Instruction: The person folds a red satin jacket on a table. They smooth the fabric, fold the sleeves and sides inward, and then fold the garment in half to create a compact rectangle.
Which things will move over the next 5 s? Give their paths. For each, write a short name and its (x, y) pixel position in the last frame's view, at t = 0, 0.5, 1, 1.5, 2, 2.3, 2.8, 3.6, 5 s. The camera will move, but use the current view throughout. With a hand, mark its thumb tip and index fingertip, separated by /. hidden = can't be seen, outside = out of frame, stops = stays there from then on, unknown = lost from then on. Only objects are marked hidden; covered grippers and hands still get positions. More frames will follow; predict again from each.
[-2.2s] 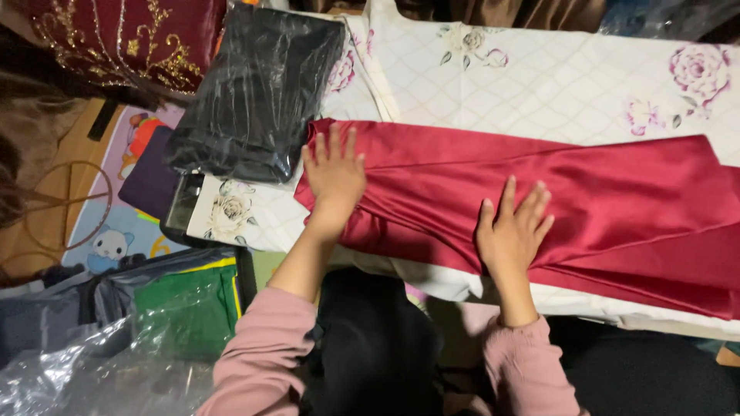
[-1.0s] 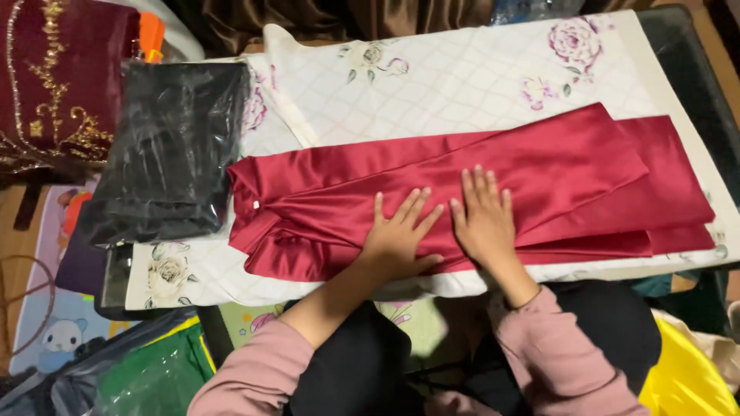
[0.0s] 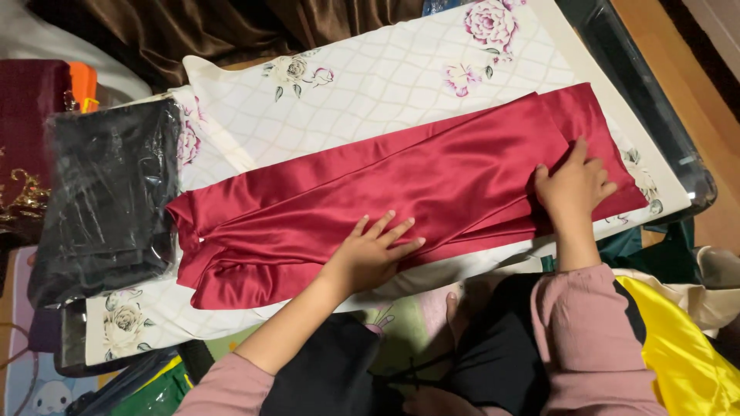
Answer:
red satin jacket: (416, 196) (404, 202) (387, 206) (375, 197) (376, 196) (374, 192) (367, 191) (389, 200) (348, 203)
left hand: (396, 267)/(419, 238) (492, 231)/(500, 199) (540, 236)/(545, 181) (524, 199)/(526, 182) (533, 198)/(536, 179) (534, 202)/(538, 182) (533, 201)/(532, 190) (465, 154)/(479, 153) (328, 191)/(331, 190)
right hand: (540, 167)/(581, 142) (562, 177)/(583, 155) (578, 178)/(613, 160) (605, 179)/(603, 178) (545, 170)/(543, 179) (550, 166)/(552, 170) (542, 161)/(557, 164) (500, 187)/(520, 158) (388, 239)/(396, 231)

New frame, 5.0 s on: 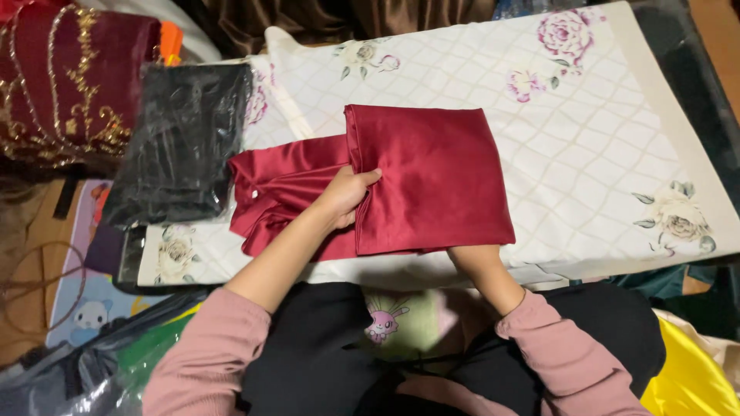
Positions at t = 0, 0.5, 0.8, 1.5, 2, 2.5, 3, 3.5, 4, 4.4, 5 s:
red satin jacket: (393, 185) (360, 174) (353, 178) (341, 184) (331, 186) (341, 184) (340, 185) (346, 185) (341, 180) (346, 183) (340, 186)
left hand: (377, 169)/(379, 170) (312, 170)/(317, 170) (288, 178)/(291, 176) (264, 184)/(265, 183) (278, 187)/(215, 154) (331, 230)/(344, 206) (336, 273)/(345, 221) (346, 228)/(335, 196) (303, 221)/(286, 192) (355, 211)/(348, 179) (310, 201)/(303, 190)
right hand: (426, 226)/(435, 220) (405, 232)/(414, 226) (391, 236)/(408, 228) (396, 257)/(418, 238) (384, 238)/(356, 207) (406, 231)/(376, 201) (392, 248)/(381, 215) (362, 217)/(360, 184) (432, 186)/(446, 162) (354, 203)/(358, 170) (428, 165)/(442, 146)

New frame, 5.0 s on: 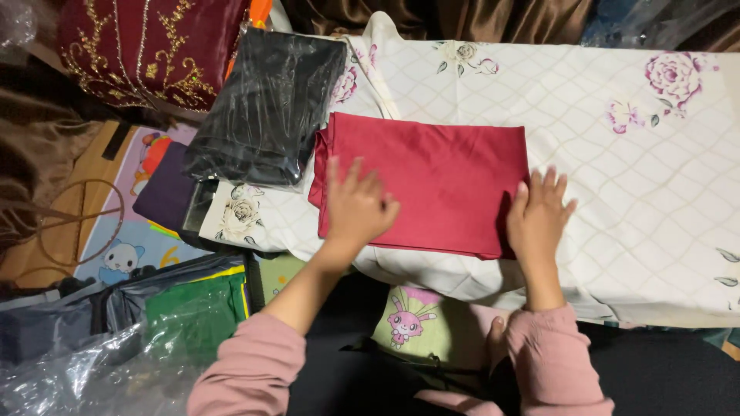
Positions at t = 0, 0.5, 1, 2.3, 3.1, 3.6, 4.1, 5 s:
red satin jacket: (422, 187) (427, 192) (427, 195) (429, 181) (428, 186) (422, 183) (594, 61) (569, 142)
left hand: (391, 195)/(383, 182) (413, 177)/(401, 151) (414, 173)/(415, 135) (411, 214)/(411, 177) (494, 268)/(496, 210) (475, 216)/(480, 166) (518, 84)/(522, 87) (446, 197)/(439, 190)
right hand: (519, 186)/(533, 171) (459, 172)/(470, 148) (463, 151)/(477, 128) (439, 201)/(444, 170) (531, 207)/(533, 198) (519, 199)/(491, 205) (585, 187)/(481, 204) (568, 201)/(568, 190)

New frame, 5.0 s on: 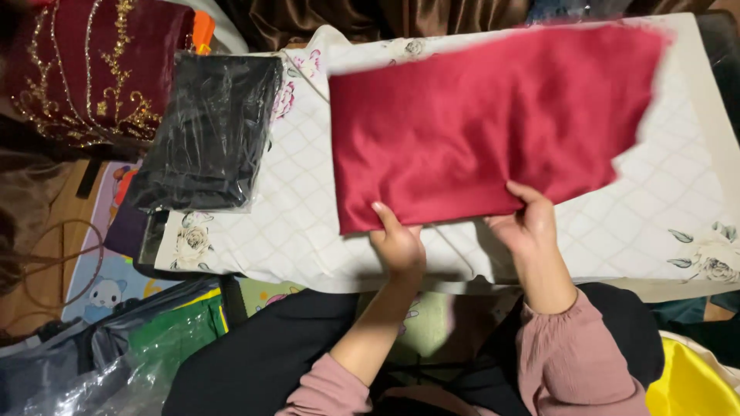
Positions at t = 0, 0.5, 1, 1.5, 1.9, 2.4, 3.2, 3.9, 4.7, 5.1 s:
red satin jacket: (486, 129) (450, 156) (452, 154) (452, 157) (452, 158) (452, 157) (456, 159) (449, 165) (446, 170) (440, 173)
left hand: (374, 202)/(373, 194) (387, 235)/(319, 228) (401, 245)/(388, 221) (382, 228)/(382, 236) (403, 237)/(389, 227) (393, 229)/(396, 231) (445, 216)/(436, 181) (427, 198)/(428, 163) (435, 205)/(420, 165) (412, 202)/(395, 169)
right hand: (506, 187)/(509, 175) (547, 189)/(595, 174) (486, 195)/(487, 207) (490, 205)/(489, 217) (520, 190)/(515, 199) (492, 210)/(504, 239) (459, 194)/(467, 162) (435, 189)/(430, 154) (486, 169)/(513, 140) (519, 170)/(528, 142)

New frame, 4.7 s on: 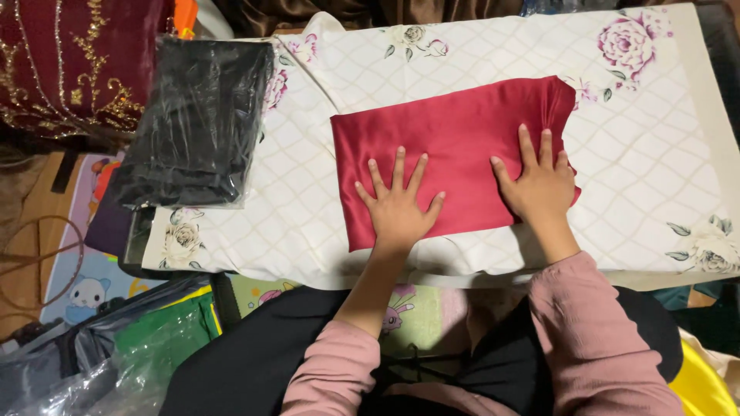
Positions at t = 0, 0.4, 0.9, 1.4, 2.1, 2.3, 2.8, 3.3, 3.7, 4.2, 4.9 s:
red satin jacket: (453, 162) (448, 165) (456, 169) (451, 172) (451, 157) (450, 160) (453, 162) (469, 146) (471, 142) (479, 136) (531, 132)
left hand: (441, 198)/(426, 157) (417, 195)/(400, 160) (433, 161)/(433, 132) (385, 152)/(369, 130) (405, 193)/(392, 162) (396, 198)/(381, 167) (446, 195)/(439, 162) (447, 194)/(436, 159) (440, 188)/(427, 155) (461, 215)/(456, 177) (556, 240)/(560, 194)
right hand: (494, 162)/(522, 131) (528, 162)/(538, 134) (435, 154)/(433, 125) (514, 124)/(527, 101) (474, 181)/(481, 148) (505, 172)/(515, 141) (453, 191)/(455, 157) (471, 178)/(468, 146) (502, 158)/(498, 130) (464, 199)/(462, 175) (559, 228)/(604, 196)

